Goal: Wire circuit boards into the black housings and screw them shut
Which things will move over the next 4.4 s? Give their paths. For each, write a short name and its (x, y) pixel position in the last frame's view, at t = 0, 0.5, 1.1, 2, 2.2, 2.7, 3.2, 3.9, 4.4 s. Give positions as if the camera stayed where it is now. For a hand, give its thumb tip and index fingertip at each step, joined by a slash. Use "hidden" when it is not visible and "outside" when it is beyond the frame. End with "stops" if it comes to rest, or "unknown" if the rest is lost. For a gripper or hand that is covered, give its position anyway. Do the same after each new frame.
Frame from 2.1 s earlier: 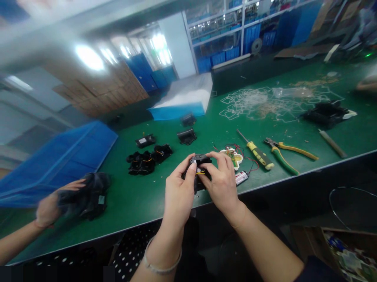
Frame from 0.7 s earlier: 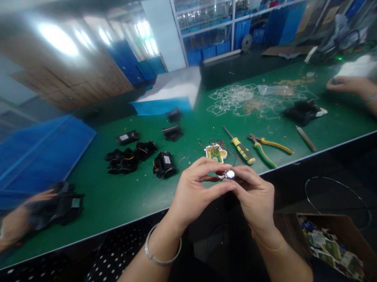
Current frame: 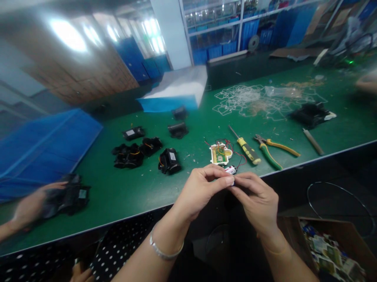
small blue cylindrical battery: (231, 182) (234, 179) (239, 180) (239, 183) (237, 184) (231, 180) (215, 164) (184, 149) (188, 162)
left hand: (235, 178)/(233, 180) (234, 184)/(233, 172) (240, 188)/(240, 176) (241, 191)/(239, 180) (240, 191)/(239, 181) (233, 188)/(231, 175) (216, 171)/(215, 160) (181, 149)/(189, 153) (188, 164)/(187, 151)
right hand: (231, 187)/(231, 180) (233, 185)/(233, 185) (246, 176)/(240, 185) (247, 179)/(242, 184) (244, 183)/(240, 183) (234, 189)/(234, 177) (228, 190)/(228, 173) (256, 170)/(256, 165) (221, 149)/(220, 139)

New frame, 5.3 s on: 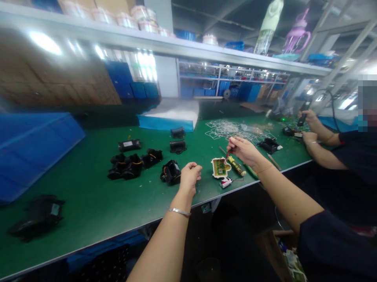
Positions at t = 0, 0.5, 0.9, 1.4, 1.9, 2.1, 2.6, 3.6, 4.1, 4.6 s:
small blue cylindrical battery: (204, 169) (210, 168) (234, 169) (249, 177) (260, 188) (260, 185) (268, 210) (283, 253) hidden hidden
circuit board in white frame: (221, 168) (265, 174) (335, 193) (368, 225) (370, 262) (364, 268) (332, 257) hidden hidden hidden
white wired battery: (226, 183) (246, 188) (324, 213) (345, 244) hidden hidden hidden hidden hidden hidden
left hand: (204, 167)/(196, 166) (215, 163)/(212, 160) (239, 167)/(236, 163) (254, 177)/(252, 170) (264, 187)/(260, 184) (265, 191)/(259, 185) (260, 191)/(255, 188) (278, 241)/(284, 243) (262, 225)/(265, 227) (252, 226)/(254, 223)
right hand: (232, 139)/(232, 143) (303, 134)/(294, 141) outside outside outside outside (344, 243)/(342, 243) (284, 249)/(281, 246) unknown

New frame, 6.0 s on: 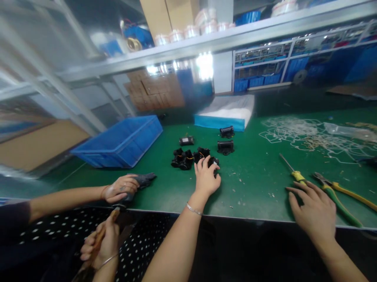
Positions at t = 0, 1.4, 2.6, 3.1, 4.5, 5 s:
black plastic housing: (212, 165) (188, 158) stops
small black plastic cover: (226, 146) (218, 140) stops
black plastic housing: hidden hidden hidden (315, 152) (238, 192) (237, 185)
circuit board in white frame: hidden hidden hidden hidden (275, 188) (269, 180)
left hand: (218, 176)/(220, 170) (217, 148)/(214, 137) (249, 180)/(247, 167) (255, 182)/(252, 169) (254, 193)/(251, 181) (253, 197)/(246, 179)

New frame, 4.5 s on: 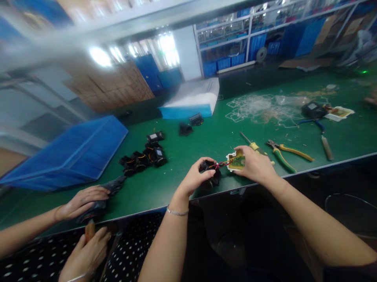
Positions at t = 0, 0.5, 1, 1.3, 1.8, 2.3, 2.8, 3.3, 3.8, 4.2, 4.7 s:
circuit board in white frame: (237, 162) (231, 157) (231, 171) (229, 170) (237, 169) stops
green and yellow cutting pliers: (283, 153) (283, 153) (283, 153) (283, 153) (283, 153) (283, 153) (283, 153) (281, 150) (240, 187) (232, 187) (235, 181)
left hand: (216, 172)/(215, 162) (218, 175)/(212, 161) (221, 184)/(212, 165) (217, 187)/(208, 167) (209, 188)/(204, 172) (220, 187)/(212, 175) (224, 185)/(218, 172) (223, 183)/(216, 172) (225, 185)/(216, 172) (225, 186)/(216, 173) (225, 186)/(219, 171)
right hand: (235, 167)/(237, 148) (236, 159)/(229, 151) (228, 176)/(229, 169) (228, 182)/(226, 160) (242, 173)/(230, 170) (249, 167)/(238, 163) (251, 157)/(258, 146) (278, 154)/(287, 145) (244, 187)/(235, 187) (235, 190)/(230, 191) (235, 187)/(230, 186)

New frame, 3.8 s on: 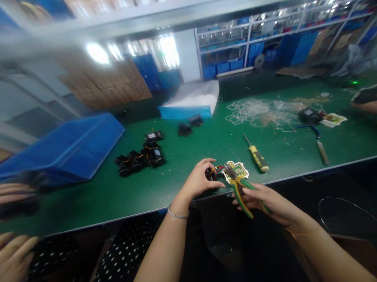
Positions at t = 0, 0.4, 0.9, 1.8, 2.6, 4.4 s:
circuit board in white frame: (237, 172) (237, 172) (237, 172) (237, 172) (237, 172) (258, 155)
green and yellow cutting pliers: (240, 188) (232, 188) (235, 182) (234, 179) (232, 181) (281, 154)
right hand: (244, 188)/(235, 188) (235, 191)/(229, 192) (235, 188)/(229, 187) (232, 186)/(230, 175) (230, 186)/(227, 183) (242, 160)/(238, 153)

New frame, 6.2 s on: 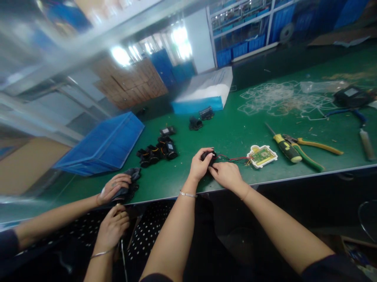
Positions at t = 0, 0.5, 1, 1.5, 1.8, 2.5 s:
black plastic housing: (209, 159) (216, 159) (219, 158) (222, 158) (208, 153) (208, 157)
left hand: (212, 154)/(213, 151) (217, 156)/(222, 150) (221, 150)/(222, 150) (226, 154)/(227, 148) (214, 147)/(215, 144) (206, 146)/(208, 145)
right hand: (210, 167)/(215, 172) (218, 162)/(225, 172) (217, 164)/(220, 173) (219, 165)/(224, 173) (228, 168)/(236, 178) (212, 155)/(213, 143)

